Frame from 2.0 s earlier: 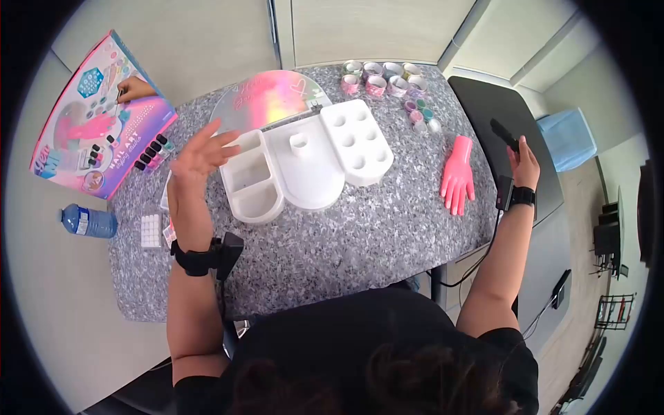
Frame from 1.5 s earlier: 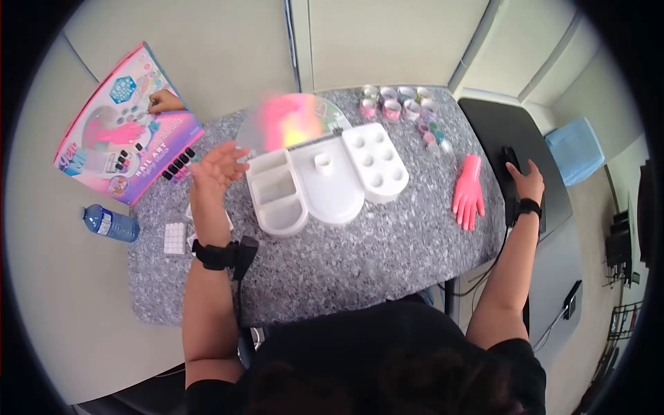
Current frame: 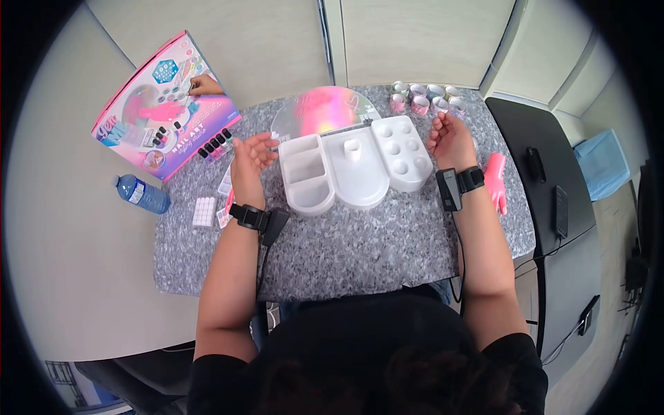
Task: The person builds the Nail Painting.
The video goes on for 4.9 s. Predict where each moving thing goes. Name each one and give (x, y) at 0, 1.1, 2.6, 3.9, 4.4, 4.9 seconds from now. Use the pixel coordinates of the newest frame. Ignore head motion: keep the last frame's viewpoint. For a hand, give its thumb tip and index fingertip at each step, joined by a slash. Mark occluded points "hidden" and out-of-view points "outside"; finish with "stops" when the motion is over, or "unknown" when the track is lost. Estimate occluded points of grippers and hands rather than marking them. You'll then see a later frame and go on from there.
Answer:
left hand: (232, 135)/(268, 133) (230, 136)/(270, 138) (254, 134)/(272, 148) (285, 149)/(271, 129) (292, 161)/(291, 142) (295, 162)/(297, 152)

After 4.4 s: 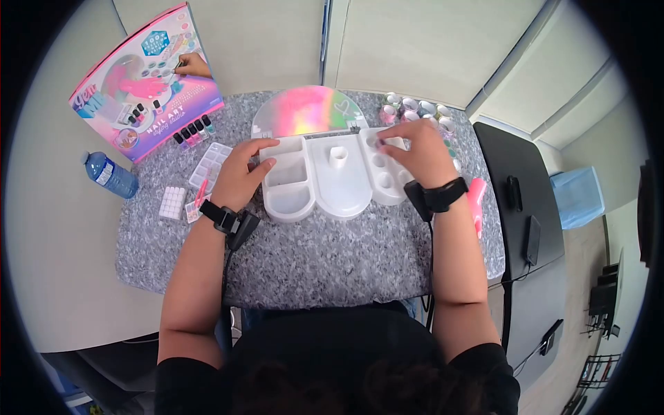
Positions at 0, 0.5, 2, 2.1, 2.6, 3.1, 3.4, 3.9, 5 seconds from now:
green glitter pot: (447, 143) (447, 143) (414, 145) stops
pink glitter pot: hidden hidden hidden hidden (437, 158) (391, 166) stops
teal glitter pot: (452, 154) (452, 154) (452, 154) (452, 154) (452, 154) (452, 154) (452, 154) (450, 156) (405, 160)
left hand: (270, 160)/(273, 140) (275, 162)/(278, 151) (278, 168)/(281, 155) (277, 168)/(280, 155) (278, 168)/(279, 156) (278, 169)/(280, 157) (280, 167)/(282, 157) (280, 167)/(281, 157) (283, 173)/(279, 162)
right hand: (387, 144)/(387, 133) (378, 145)/(374, 135) (409, 148)/(409, 139) (425, 146)/(426, 139) (438, 155)/(440, 147) (397, 169)/(397, 158) (403, 166)/(402, 157) (448, 157)/(453, 151) (443, 173)/(443, 158)

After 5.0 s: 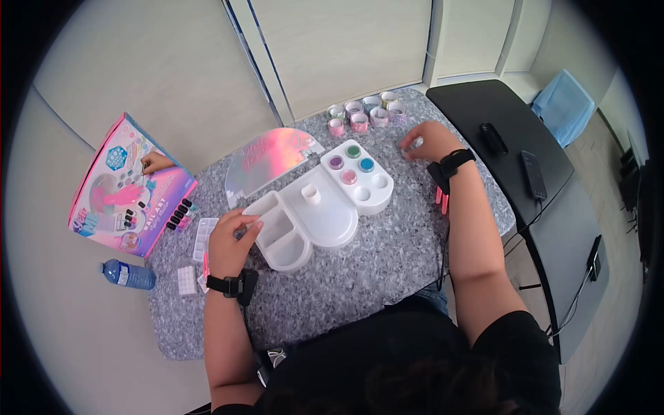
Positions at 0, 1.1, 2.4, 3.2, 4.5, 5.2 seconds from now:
silver-lilac glitter pot: (411, 154) (364, 189) hidden hidden hidden hidden
purple nail polish bottle: (174, 227) (174, 227) (178, 228) (249, 242) hidden (249, 243)
pink nail polish bottle: (178, 222) (178, 222) (178, 222) (178, 222) (253, 241) (258, 238)
left hand: (259, 223)/(254, 214) (259, 223)/(253, 215) (183, 231)/(171, 226) (249, 247)/(242, 234) (255, 246)/(249, 237) (190, 210)/(176, 204)
right hand: (408, 157)/(402, 143) (416, 150)/(417, 138) (340, 222)/(321, 187) (339, 232)/(323, 194) (337, 234)/(333, 203) (337, 234)/(335, 203)

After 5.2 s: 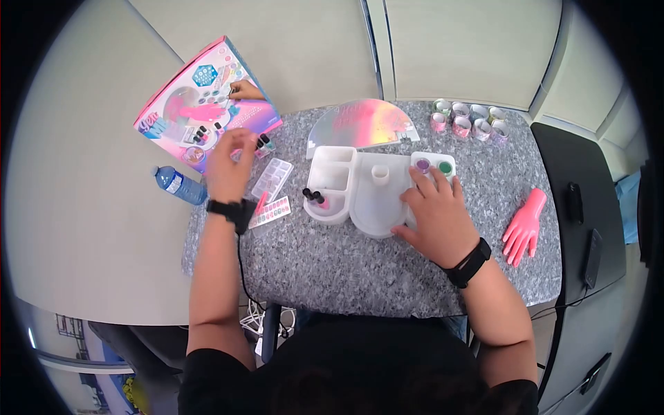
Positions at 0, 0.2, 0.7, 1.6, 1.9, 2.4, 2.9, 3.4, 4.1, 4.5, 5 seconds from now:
light pink nail polish bottle: (252, 152) (251, 153) (310, 186) (321, 202) stops
light blue nail polish bottle: (261, 146) (261, 146) (261, 146) (261, 146) (261, 146) (261, 146) (263, 146) (337, 203) stops
teal nail polish bottle: (268, 142) (268, 142) (268, 142) (268, 142) (268, 142) (268, 142) (268, 142) (268, 142) (268, 142) (263, 138) (291, 203)
left hand: (265, 146)/(253, 136) (256, 148)/(244, 139) (307, 183)/(299, 172) (323, 206)/(321, 185) (323, 207)/(322, 186) (323, 191)/(315, 170) (266, 152)/(253, 143) (333, 209)/(334, 195) (332, 196)/(333, 176) (267, 138)/(258, 134) (287, 203)/(282, 191)

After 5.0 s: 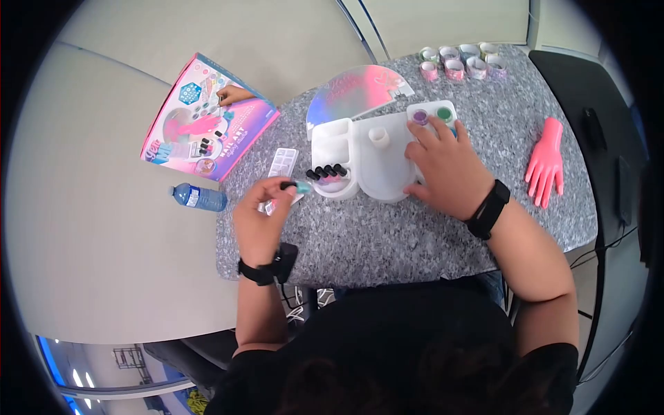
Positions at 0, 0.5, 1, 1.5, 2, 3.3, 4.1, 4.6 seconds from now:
teal nail polish bottle: (295, 187) (327, 182) stops
green patterned foil roll: (428, 55) (428, 55) (428, 55) (428, 55) (428, 55) (412, 235) (401, 237) (406, 233)
dark patterned foil roll: (448, 54) (448, 54) (448, 54) (448, 54) (445, 55) (433, 209) (420, 223) (412, 231)
left hand: (290, 187)/(283, 178) (325, 185)/(315, 172) (323, 182)/(299, 170) (302, 193)/(284, 183) (289, 199)/(281, 191) (381, 199)/(391, 193) (395, 235)/(403, 216) (380, 231)/(378, 224)
right hand: (411, 184)/(415, 148) (413, 183)/(415, 151) (417, 177)/(414, 146) (414, 151)/(399, 113) (439, 57)/(436, 47) (432, 230)/(430, 227) (416, 246)/(414, 232) (422, 263)/(425, 254)

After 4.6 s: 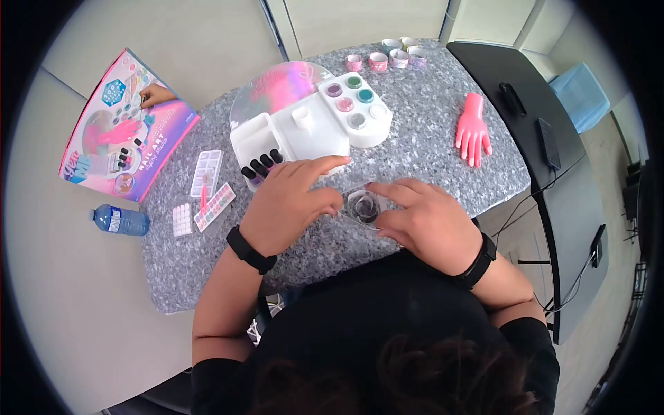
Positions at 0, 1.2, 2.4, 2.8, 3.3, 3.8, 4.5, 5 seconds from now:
green patterned foil roll: (362, 206) (360, 195) (356, 187) (356, 187) (356, 187) (361, 196) (359, 196) (365, 206)
dark patterned foil roll: (364, 205) (362, 191) (356, 184) (356, 184) (356, 184) (361, 193) (360, 193) (366, 204)
blue patterned foil roll: (391, 46) (391, 46) (391, 46) (389, 67) (381, 126) (417, 189) (415, 192) (417, 187)
yellow patterned foil roll: (409, 44) (409, 44) (411, 42) (400, 57) (376, 93) (413, 158) stops
left hand: (333, 210)/(331, 203) (338, 207)/(343, 183) (337, 198)/(345, 180) (306, 176)/(310, 146) (329, 189)/(329, 158) (342, 206)/(345, 192) (342, 209)/(344, 201) (352, 220)/(362, 200)
right hand: (385, 232)/(386, 223) (380, 220)/(380, 212) (414, 44)/(398, 38) (400, 43)/(394, 44) (428, 104)/(384, 96) (432, 189)/(410, 179) (411, 207)/(409, 191) (420, 200)/(421, 188)

